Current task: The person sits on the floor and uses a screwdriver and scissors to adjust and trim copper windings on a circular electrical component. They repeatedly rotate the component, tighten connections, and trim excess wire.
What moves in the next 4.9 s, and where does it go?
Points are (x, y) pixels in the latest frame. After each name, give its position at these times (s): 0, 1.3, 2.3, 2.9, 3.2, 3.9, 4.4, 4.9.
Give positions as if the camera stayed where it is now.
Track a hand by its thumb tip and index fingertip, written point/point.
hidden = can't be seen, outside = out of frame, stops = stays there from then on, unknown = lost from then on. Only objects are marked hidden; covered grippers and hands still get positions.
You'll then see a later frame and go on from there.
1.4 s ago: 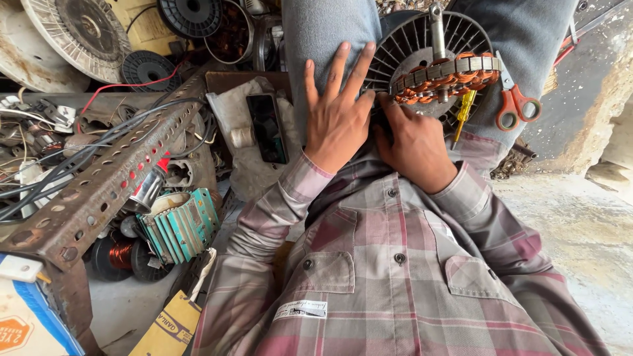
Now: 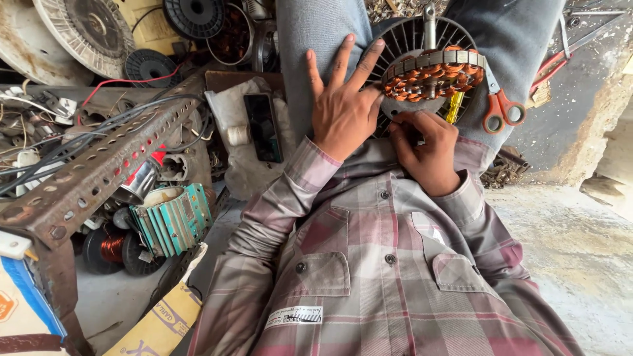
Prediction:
copper-wound fan stator with shaft: (432, 73) (432, 73) (441, 80) (435, 81) (431, 79) (415, 75) (416, 82) (403, 72)
small white insulation strip: hidden (408, 158) hidden (446, 99) (445, 94) hidden hidden (448, 112)
left hand: (382, 97)/(372, 102) (409, 162)/(404, 152) (432, 122)/(439, 102) (433, 120)/(444, 101) (436, 118)/(446, 100) (439, 104)/(429, 44) (438, 113)/(429, 53) (436, 117)/(418, 60)
right hand: (395, 126)/(397, 118) (411, 163)/(414, 152) (455, 105)/(460, 103) (448, 97)/(451, 94) (449, 94)/(448, 89) (461, 96)/(445, 90) (447, 105)/(441, 100) (451, 111)/(461, 104)

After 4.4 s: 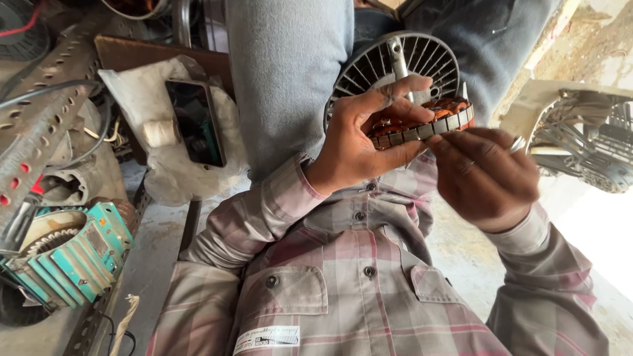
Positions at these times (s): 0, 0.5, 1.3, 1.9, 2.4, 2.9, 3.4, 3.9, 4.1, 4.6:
copper-wound fan stator with shaft: (419, 125) (415, 119) (412, 108) (426, 120) (425, 131) (425, 131) (425, 131) (429, 118) (426, 118) (421, 125)
left hand: (424, 146)/(428, 82) (425, 153)/(421, 94) (447, 163)/(439, 136) (459, 152)/(459, 86) (330, 115)/(323, 111) (334, 93)/(328, 95) (352, 175)/(353, 168) (410, 149)/(402, 132) (417, 143)/(419, 131) (410, 150)/(423, 148)
right hand: (436, 140)/(433, 136) (439, 147)/(453, 145) (460, 167)/(479, 163) (479, 150)/(492, 107) (365, 157)/(362, 146) (361, 153)/(363, 145) (362, 183)/(372, 174) (441, 132)/(457, 135) (440, 129)/(449, 133) (434, 143)/(439, 148)

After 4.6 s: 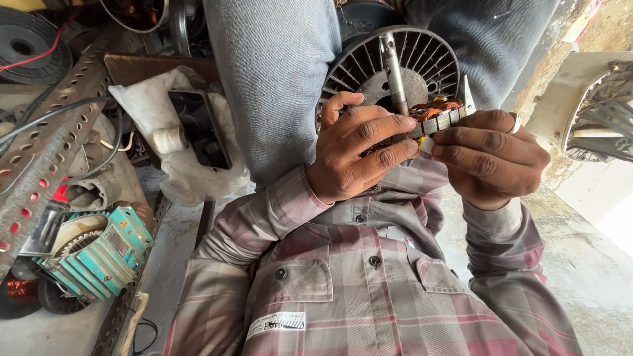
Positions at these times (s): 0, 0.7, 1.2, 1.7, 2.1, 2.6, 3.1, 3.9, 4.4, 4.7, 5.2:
copper-wound fan stator with shaft: (410, 125) (412, 125) (413, 124) (411, 121) (405, 122) (402, 122) (406, 121) (400, 112) (412, 125) (410, 122) (416, 120)
small white insulation strip: (427, 145) (434, 147) (431, 146) (432, 139) (431, 137) hidden hidden (433, 144) (447, 157) (443, 154) hidden
left hand: (408, 148)/(419, 146) (408, 156)/(413, 150) (418, 160)/(423, 143) (422, 157)/(431, 140) (427, 156)/(435, 138) (427, 134)/(432, 68) (427, 144)/(432, 114) (425, 155)/(422, 84) (430, 155)/(429, 122) (427, 161)/(427, 128) (434, 160)/(434, 135)
right hand: (433, 140)/(437, 145) (438, 141)/(444, 146) (440, 140)/(443, 145) (438, 133)/(438, 138) (442, 131)/(437, 133) (447, 132)/(440, 135) (442, 133)/(445, 141) (452, 158)/(470, 157) (445, 154)/(453, 151) (439, 152)/(463, 136) (457, 177)/(476, 155)

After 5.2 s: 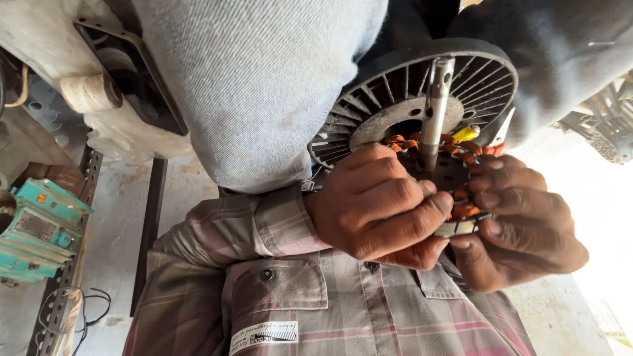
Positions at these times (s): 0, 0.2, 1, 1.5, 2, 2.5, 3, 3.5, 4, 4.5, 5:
copper-wound fan stator with shaft: (433, 186) (433, 184) (432, 183) (430, 176) (426, 173) (422, 175) (420, 185) (419, 183) (418, 185) (416, 184) (412, 185)
yellow tester screwdriver: (466, 133) (466, 133) (466, 133) (466, 133) (466, 133) outside (580, 122) (533, 100) (488, 92) (480, 91) (451, 93)
small white insulation strip: hidden hidden hidden (429, 189) hidden hidden hidden hidden hidden (423, 212) (417, 213)
left hand: (437, 230)/(446, 199) (442, 232)/(444, 205) (444, 233)/(451, 200) (436, 215)/(441, 181) (432, 193)/(420, 147) (431, 212)/(426, 159) (433, 238)/(422, 190) (426, 238)/(410, 194) (420, 235)/(400, 196) (417, 235)/(400, 196) (412, 234)/(390, 200)
right hand: (454, 242)/(483, 226) (454, 244)/(499, 235) (458, 228)/(483, 218) (441, 185)/(496, 153) (394, 139)/(435, 124) (556, 190)/(584, 156) (484, 165)/(488, 139) (460, 158)/(463, 130) (444, 150)/(429, 122) (438, 147)/(427, 127) (424, 155)/(412, 146)

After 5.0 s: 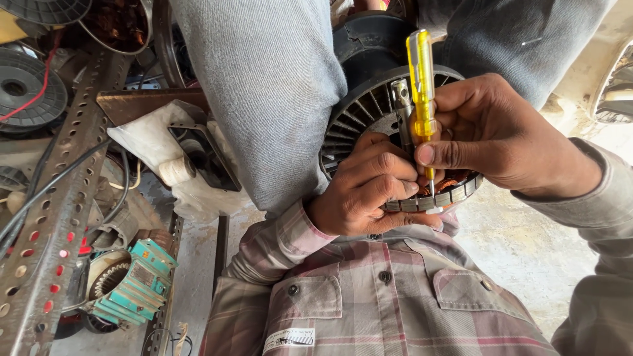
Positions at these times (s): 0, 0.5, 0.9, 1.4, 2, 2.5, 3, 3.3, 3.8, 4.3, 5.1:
copper-wound fan stator with shaft: (423, 186) (418, 169) (419, 158) (412, 153) (420, 154) (403, 193) (419, 161) (416, 164) (415, 167) (417, 183) (417, 184)
yellow tester screwdriver: (423, 104) (508, 106) (447, 182) (447, 182) (447, 182) (447, 182) (447, 182) (447, 182) (447, 182) (558, 199) (539, 216)
small white insulation strip: (434, 210) (422, 184) (419, 166) (421, 168) hidden hidden (448, 185) (438, 156) hidden hidden hidden
left hand: (437, 231)/(405, 202) (434, 192)/(410, 154) (409, 173)/(407, 141) (405, 149)/(408, 128) (408, 208)/(385, 182) (406, 191)/(403, 188) (413, 170)/(411, 170) (409, 172)/(418, 179) (405, 176)/(419, 183) (413, 189)/(411, 165) (418, 195)/(422, 169)
right hand: (422, 157)/(411, 152) (476, 140)/(488, 138) (441, 172)/(453, 171) (431, 168)/(434, 179) (486, 125)/(481, 129) (462, 185)/(467, 183) (453, 181)/(462, 191) (444, 159)/(442, 158) (419, 151)/(450, 125) (531, 191)/(541, 172) (505, 210)/(534, 188)

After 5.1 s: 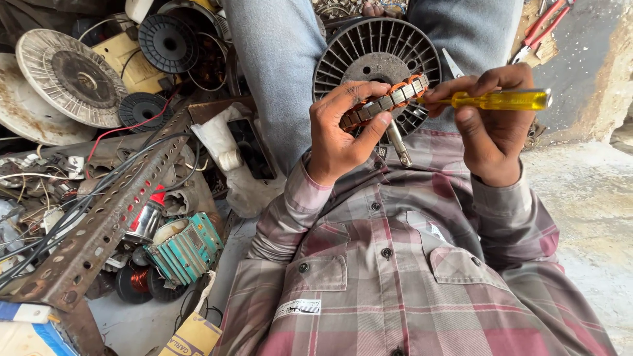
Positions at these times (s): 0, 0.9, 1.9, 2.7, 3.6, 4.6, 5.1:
yellow tester screwdriver: (487, 100) (482, 111) (438, 83) stops
left hand: (387, 113)/(384, 88) (385, 113)/(389, 84) (385, 113)/(387, 85) (387, 114)/(389, 87) (390, 120)/(390, 96) (395, 115)/(388, 95) (396, 125)/(394, 103)
right hand: (460, 107)/(482, 83) (451, 116)/(472, 96) (428, 120)/(424, 109) (425, 124)/(417, 110) (416, 113)/(410, 112) (411, 108)/(404, 106) (419, 123)/(420, 111)

